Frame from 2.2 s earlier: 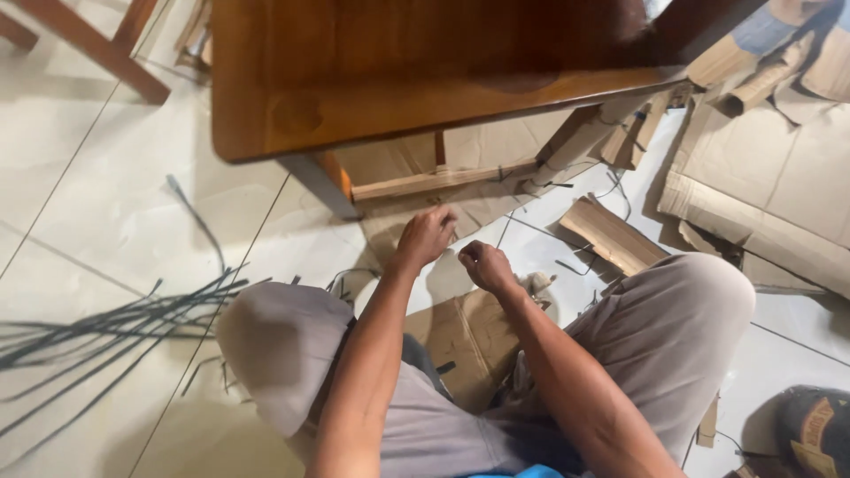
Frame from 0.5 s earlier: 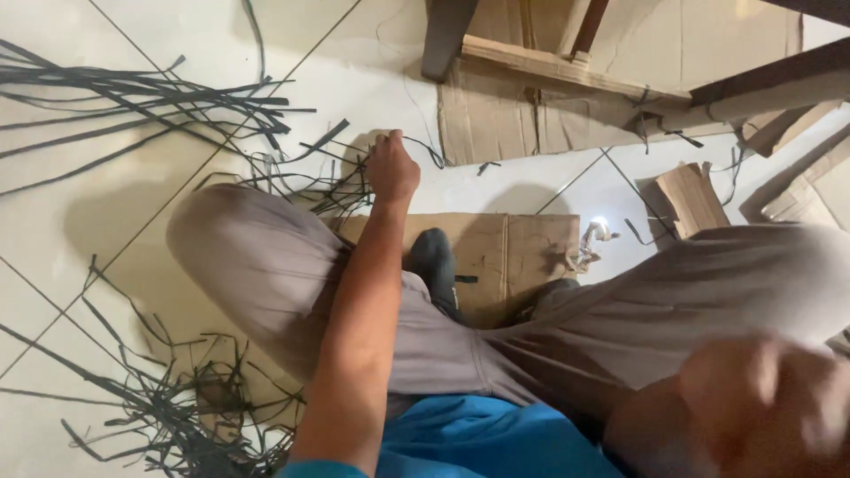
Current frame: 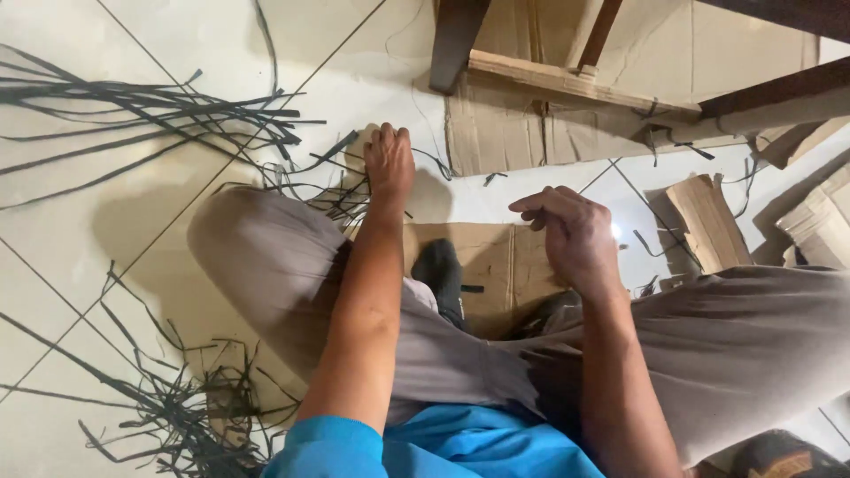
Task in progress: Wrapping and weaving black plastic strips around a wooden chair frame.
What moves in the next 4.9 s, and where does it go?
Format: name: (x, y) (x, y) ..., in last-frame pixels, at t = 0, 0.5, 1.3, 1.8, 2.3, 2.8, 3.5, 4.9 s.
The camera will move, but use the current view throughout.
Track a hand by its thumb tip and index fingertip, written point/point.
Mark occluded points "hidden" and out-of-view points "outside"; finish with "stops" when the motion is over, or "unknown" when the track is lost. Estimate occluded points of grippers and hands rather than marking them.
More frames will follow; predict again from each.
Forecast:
short black plastic strip: (428, 155) (414, 107) (544, 175) (578, 203) (568, 180) (560, 168) (579, 188) (578, 147)
left hand: (400, 143)/(401, 143) (418, 97)/(415, 94) (542, 185)/(535, 182) (545, 234)/(546, 230) (573, 173)/(567, 171) (544, 138)/(544, 142) (532, 107)/(550, 84) (574, 116)/(565, 120)
right hand: (550, 207)/(517, 210) (539, 170)/(519, 160) (556, 155)/(552, 159) (608, 161)/(602, 164) (569, 178)/(567, 186) (571, 179)/(570, 187) (581, 182)/(581, 192) (582, 136)/(580, 143)

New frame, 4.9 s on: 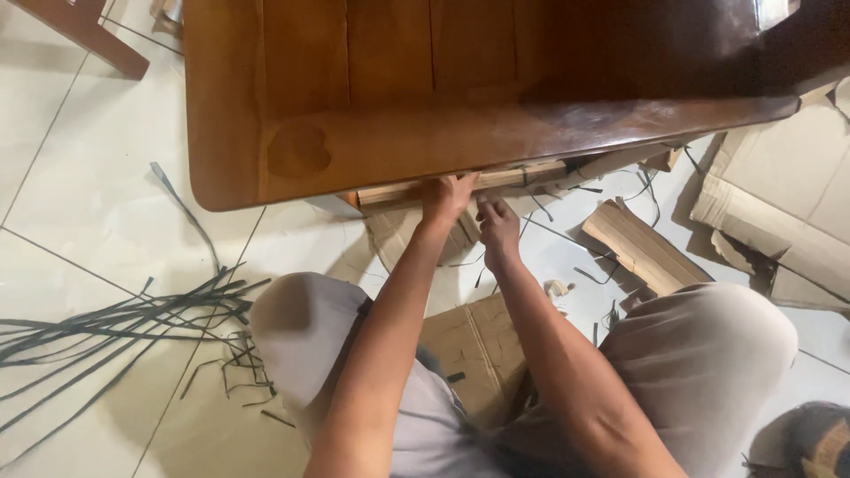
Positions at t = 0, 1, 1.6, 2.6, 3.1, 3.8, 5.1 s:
short black plastic strip: (481, 212) (477, 185) (483, 188) (483, 197) (478, 202) (492, 197) (490, 198)
left hand: (470, 181)/(466, 186) (477, 188)/(480, 185) (474, 199)/(473, 191) (473, 198)/(472, 192) (470, 196)/(468, 187) (486, 200)/(491, 199) (482, 204)/(488, 198)
right hand: (479, 204)/(480, 210) (496, 168)/(499, 163) (529, 193)/(524, 201) (483, 211)/(486, 210) (480, 221)/(481, 221) (496, 220)/(500, 222) (492, 201)/(493, 201)

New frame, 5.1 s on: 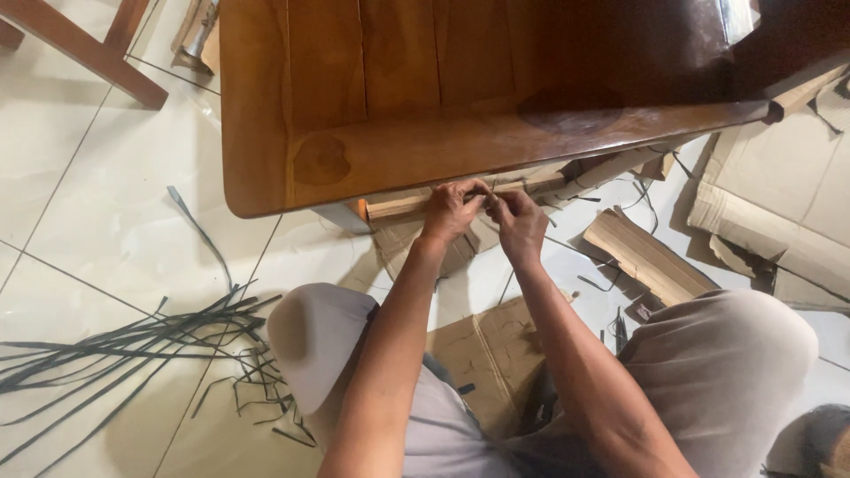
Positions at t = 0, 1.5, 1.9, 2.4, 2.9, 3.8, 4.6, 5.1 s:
left hand: (481, 202)/(487, 196) (482, 185)/(482, 187) (481, 183)/(470, 196) (480, 177)/(474, 190) (484, 199)/(480, 198) stops

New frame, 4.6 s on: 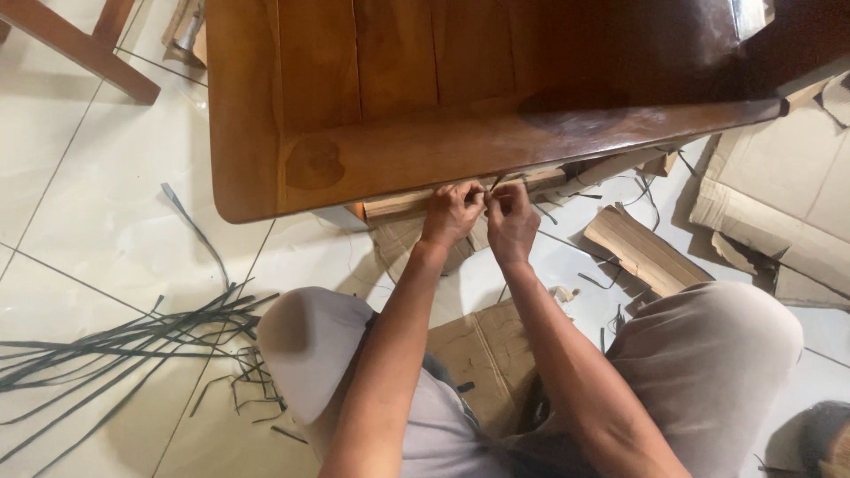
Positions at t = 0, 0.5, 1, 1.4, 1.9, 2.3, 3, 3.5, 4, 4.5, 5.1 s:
right hand: (489, 194)/(495, 194) (484, 195)/(485, 193) (483, 199)/(484, 197) (485, 199)/(483, 194) (487, 200)/(483, 192) (486, 199)/(484, 192) (485, 197)/(482, 192) (489, 201)/(488, 198) (493, 218)/(497, 212) (484, 211)/(485, 205) (487, 214)/(484, 217)

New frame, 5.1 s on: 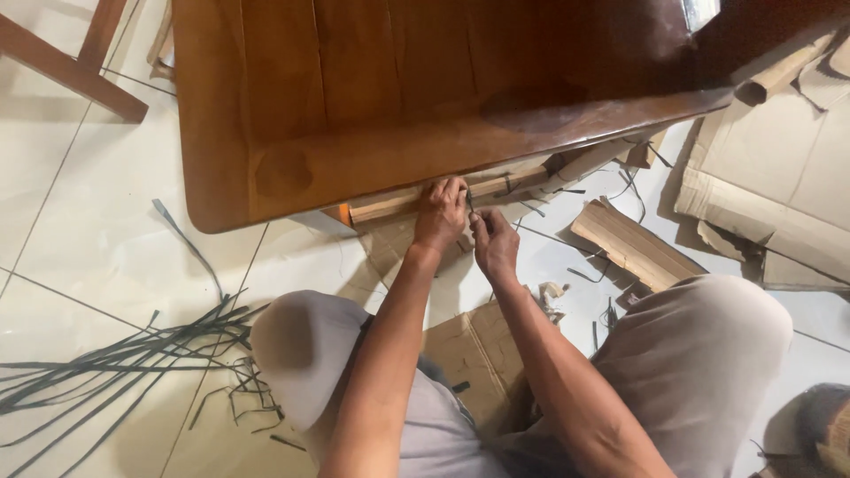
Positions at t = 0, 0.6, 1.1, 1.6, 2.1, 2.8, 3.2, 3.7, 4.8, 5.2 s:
short black plastic strip: hidden hidden hidden (360, 283) (373, 282) (396, 278) (444, 261) (409, 270) (412, 264) (433, 256)
left hand: (467, 194)/(468, 190) (426, 211)/(440, 197) (350, 278)/(360, 270) (364, 302)/(370, 293) (349, 264)/(354, 253) (368, 251)/(356, 235) (395, 284)/(396, 284) (374, 302)/(363, 305) (390, 240)/(391, 241) (421, 237)/(419, 236)
right hand: (475, 218)/(473, 221) (467, 264)/(469, 267) (429, 272)/(428, 273) (410, 286)/(410, 287) (409, 276)/(409, 279) (405, 246)/(392, 244) (446, 222)/(441, 219) (416, 276)/(422, 265) (428, 279)/(434, 287) (443, 278)/(450, 256)

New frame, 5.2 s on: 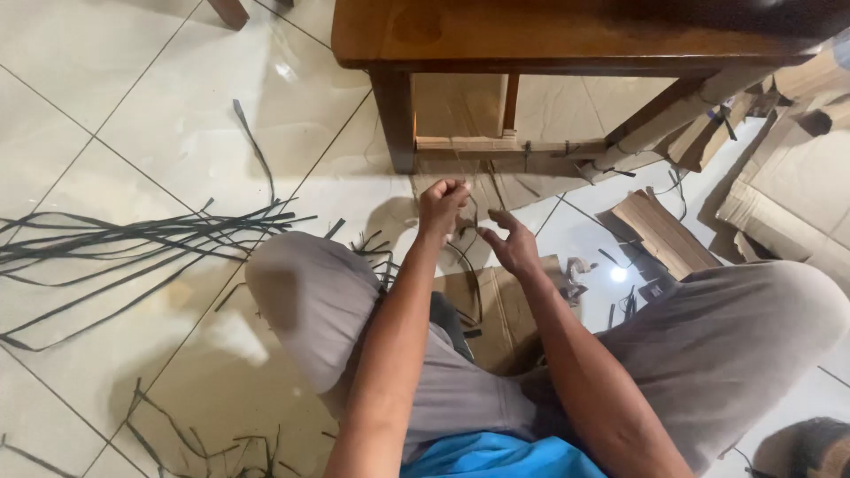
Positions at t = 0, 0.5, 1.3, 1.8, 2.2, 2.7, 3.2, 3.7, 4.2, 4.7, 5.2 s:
short black plastic strip: (474, 208) (499, 200) (477, 200) (475, 185) (472, 181) (469, 165) (466, 154) (475, 151) (475, 151) (466, 153) (455, 153)
left hand: (468, 187)/(466, 188) (486, 177)/(487, 171) (470, 169)/(474, 147) (474, 155)/(462, 154) (479, 140)/(461, 149) (469, 140)/(467, 144) (474, 159)/(475, 153) (473, 154)/(473, 147) (475, 150)/(478, 137) (469, 142)/(468, 133) (453, 118)/(447, 136)
right hand: (479, 232)/(489, 215) (498, 212)/(499, 216) (482, 169)/(483, 167) (477, 168)/(476, 165) (473, 170)/(477, 165) (470, 175)/(470, 179) (471, 160)/(470, 150) (479, 153)/(495, 153) (471, 158)/(473, 158) (470, 162)/(468, 165) (457, 180)/(452, 171)

